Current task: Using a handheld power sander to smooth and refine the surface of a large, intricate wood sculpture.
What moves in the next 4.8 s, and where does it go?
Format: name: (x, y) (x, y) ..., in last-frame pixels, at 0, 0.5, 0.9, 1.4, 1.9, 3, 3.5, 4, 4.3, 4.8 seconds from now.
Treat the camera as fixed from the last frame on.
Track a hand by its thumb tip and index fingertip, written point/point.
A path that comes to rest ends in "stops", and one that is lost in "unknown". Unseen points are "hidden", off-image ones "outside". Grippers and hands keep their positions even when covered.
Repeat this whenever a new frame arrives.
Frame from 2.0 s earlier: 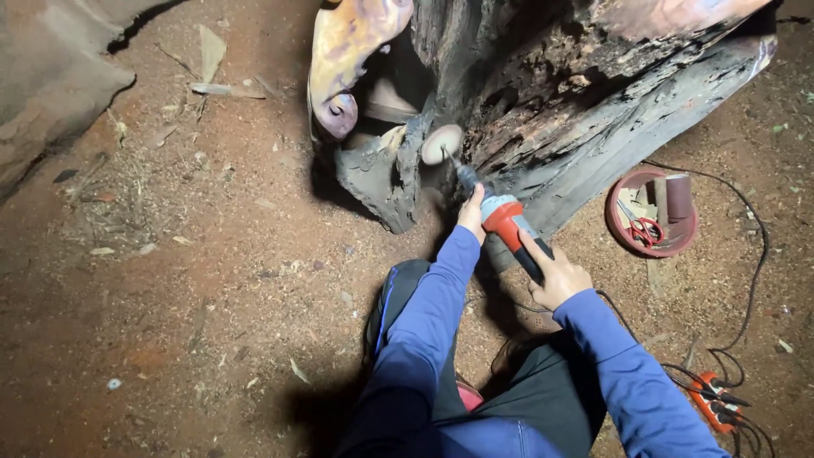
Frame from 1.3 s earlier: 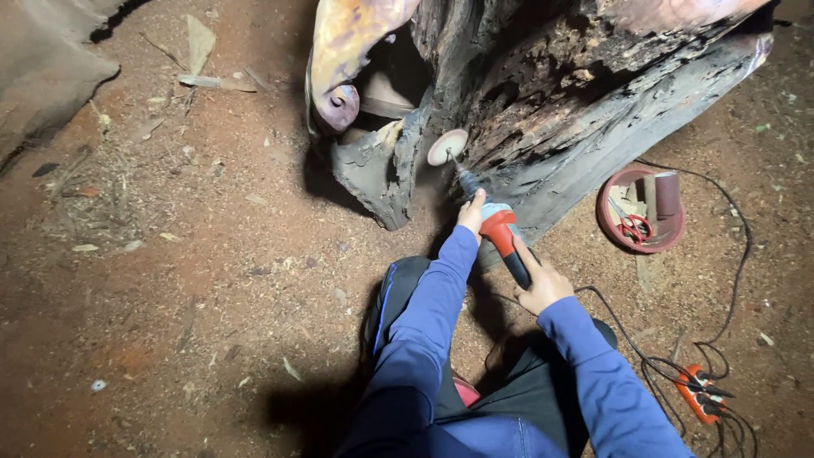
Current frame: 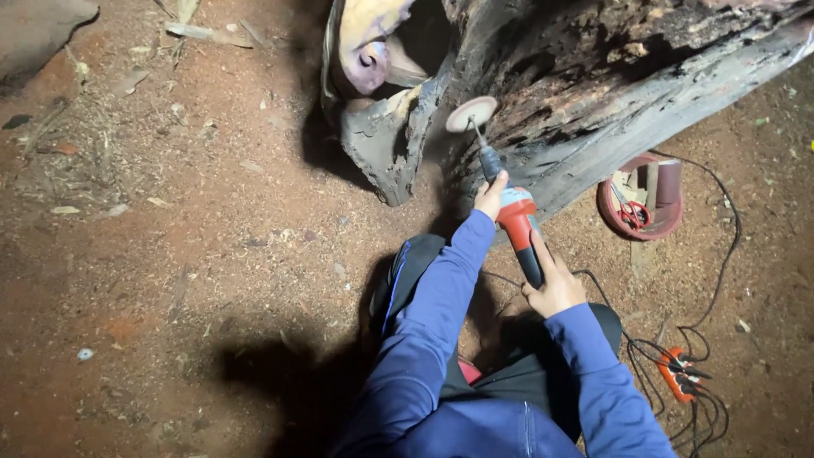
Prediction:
red and grey power sander with disc: (514, 205) (518, 202) (523, 222) (531, 223) (517, 225) (559, 211) (560, 210) (550, 198) (551, 200) (537, 200)
left hand: (516, 169)/(498, 181) (516, 169)/(494, 181) (531, 194)/(521, 200) (538, 196)/(535, 200) (539, 194)/(516, 203) (567, 187)/(564, 183) (567, 183)/(564, 178) (560, 171)/(553, 172) (556, 173)/(551, 172) (559, 167)/(534, 170)
right hand: (525, 287)/(535, 232) (531, 284)/(541, 228) (536, 307)/(548, 252) (545, 309)/(558, 255) (534, 308)/(542, 250) (566, 303)/(587, 246) (569, 302)/(589, 245) (565, 290)/(580, 229) (563, 290)/(580, 231) (551, 282)/(566, 221)

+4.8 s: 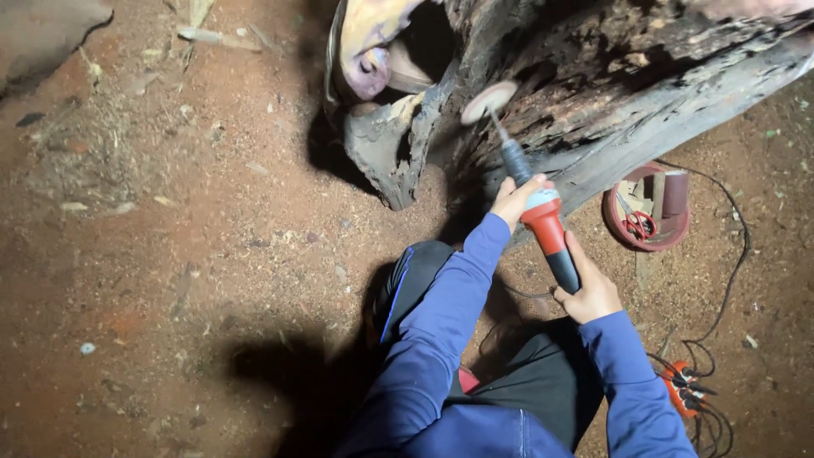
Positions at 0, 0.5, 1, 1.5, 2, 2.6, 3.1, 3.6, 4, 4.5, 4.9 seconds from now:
red and grey power sander with disc: (539, 206) (542, 199) (537, 202) (544, 196) (540, 203) (536, 203) (535, 207) (571, 202) (575, 215) (575, 224) (530, 230)
left hand: (561, 173)/(537, 175) (565, 167)/(540, 167) (565, 166)/(533, 169) (554, 168)/(543, 171) (549, 172)/(531, 182) (541, 176)/(529, 181) (553, 175)/(523, 182) (580, 179)/(577, 171) (586, 191)/(584, 178) (587, 202)/(583, 191) (542, 204)/(515, 208)
right hand: (552, 290)/(569, 228) (554, 282)/(571, 224) (557, 283)/(570, 223) (560, 278)/(573, 221) (560, 284)/(569, 227) (556, 284)/(567, 225) (556, 285)/(565, 227) (580, 299)/(602, 241) (578, 308)/(604, 253) (573, 314)/(599, 259) (547, 315)/(561, 256)

